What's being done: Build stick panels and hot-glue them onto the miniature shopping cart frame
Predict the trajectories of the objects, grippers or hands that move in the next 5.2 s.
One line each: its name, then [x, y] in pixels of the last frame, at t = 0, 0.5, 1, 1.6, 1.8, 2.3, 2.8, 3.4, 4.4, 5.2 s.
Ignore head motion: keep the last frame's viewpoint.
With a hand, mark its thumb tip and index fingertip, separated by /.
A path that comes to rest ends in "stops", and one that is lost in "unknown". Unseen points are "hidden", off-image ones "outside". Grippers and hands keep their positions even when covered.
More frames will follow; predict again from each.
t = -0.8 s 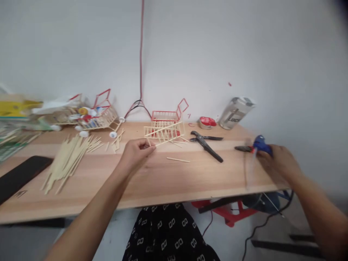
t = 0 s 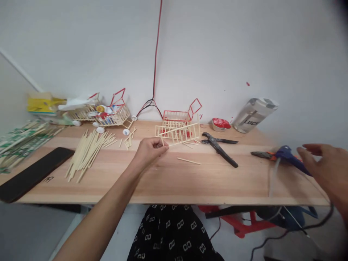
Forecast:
left hand: [169, 148]/[166, 151] [167, 149]/[165, 152] [165, 148]/[164, 150] [165, 147]/[163, 149] [164, 148]/[163, 149] [164, 150]/[164, 152] [159, 135]/[160, 133] [171, 139]/[172, 136] [172, 140]/[173, 142] [157, 133]/[158, 134]
right hand: [297, 151]/[301, 153] [211, 129]/[209, 123] [202, 129]/[202, 124] [185, 142]/[183, 145] [195, 137]/[190, 138] [192, 139]/[188, 144] [198, 135]/[192, 141] stops

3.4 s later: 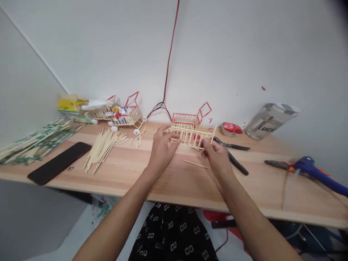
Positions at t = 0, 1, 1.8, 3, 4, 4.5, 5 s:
short wooden stick piece: hidden hidden hidden hidden [142, 139] [170, 137] [164, 136]
left hand: [178, 140]/[180, 138] [179, 141]/[180, 144] [165, 134]/[166, 135] [133, 140]/[135, 140] [146, 139]/[145, 139] [174, 136]/[170, 137] [169, 138]/[165, 136]

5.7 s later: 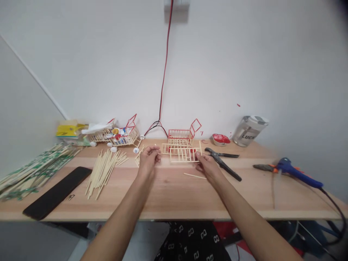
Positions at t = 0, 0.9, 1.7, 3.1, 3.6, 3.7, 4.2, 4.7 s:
ladder-like wooden stick panel: [184, 154] [188, 156] [189, 153] [186, 157] [194, 157] [194, 161] [190, 165] [181, 168]
short wooden stick piece: hidden [171, 152] [174, 152] [171, 162] hidden hidden hidden [162, 148]
left hand: [161, 151]/[158, 148] [176, 153]/[174, 158] [177, 154]/[177, 158] [174, 154]/[174, 154] [173, 163]/[174, 164] [172, 165]/[173, 167] [166, 163]/[168, 166] [161, 151]/[163, 151]
right hand: [197, 152]/[195, 160] [199, 152]/[196, 160] [202, 152]/[199, 155] [199, 153]/[197, 158] [205, 153]/[204, 158] [205, 155]/[204, 161] [200, 157]/[203, 164] [190, 159]/[193, 166]

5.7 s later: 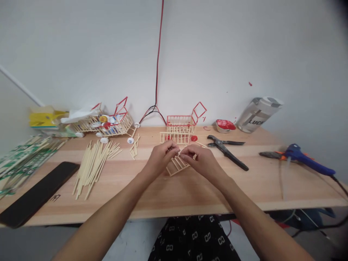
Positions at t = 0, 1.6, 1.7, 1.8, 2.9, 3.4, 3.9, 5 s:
blue hot glue gun: [297, 154] [323, 138] [315, 134] [287, 132] [210, 145] stops
short wooden stick piece: [179, 152] [172, 142] [172, 142] [174, 142] [177, 145] stops
left hand: [179, 150]/[178, 153] [176, 143]/[176, 143] [177, 144]/[176, 143] [177, 145]/[175, 144] [177, 147]/[177, 147] stops
right hand: [182, 155]/[182, 158] [301, 146]/[300, 144] [293, 142]/[286, 141] [272, 139]/[261, 140] [211, 155]/[208, 162] [209, 155]/[208, 162] [210, 156]/[209, 163] [209, 156]/[220, 170]

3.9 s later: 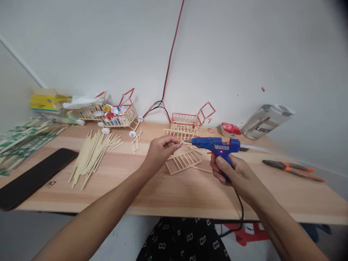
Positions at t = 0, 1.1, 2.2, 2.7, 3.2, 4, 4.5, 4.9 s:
blue hot glue gun: [219, 147] [220, 147] [251, 148] [313, 165] [305, 167] [308, 165] stops
short wooden stick piece: [181, 143] [181, 143] [179, 139] [179, 139] [180, 139] [182, 142] [191, 141] [195, 141]
left hand: [182, 146]/[181, 145] [182, 146]/[181, 145] [180, 141]/[181, 142] [180, 143]/[177, 141] [182, 144]/[178, 143] [184, 147]/[180, 145] [175, 148]/[173, 149] [167, 158]/[165, 159]
right hand: [216, 158]/[213, 165] [216, 158]/[225, 174] [245, 155]/[247, 151] [313, 169]/[316, 168] [306, 172]/[310, 169] [184, 149]/[181, 146] [190, 145]/[191, 146] [195, 144]/[195, 145]

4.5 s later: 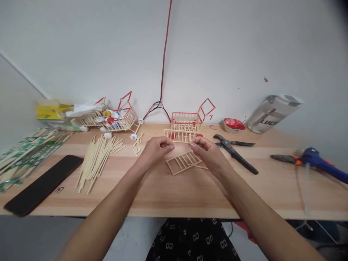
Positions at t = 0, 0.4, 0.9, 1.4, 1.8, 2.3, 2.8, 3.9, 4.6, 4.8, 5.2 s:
ladder-like wooden stick panel: [184, 162] [184, 162] [186, 160] [189, 143] [191, 137] [192, 137] [193, 137] [195, 137] stops
short wooden stick piece: [191, 141] [195, 140] [193, 145] [183, 152] [181, 148] stops
left hand: [175, 148]/[174, 149] [168, 159]/[167, 160] [173, 157]/[173, 157] [181, 149]/[177, 146] [180, 145]/[175, 142] stops
right hand: [190, 145]/[192, 145] [195, 143]/[196, 145] [194, 145]/[195, 146] [188, 155]/[189, 158] [186, 151]/[187, 154] stops

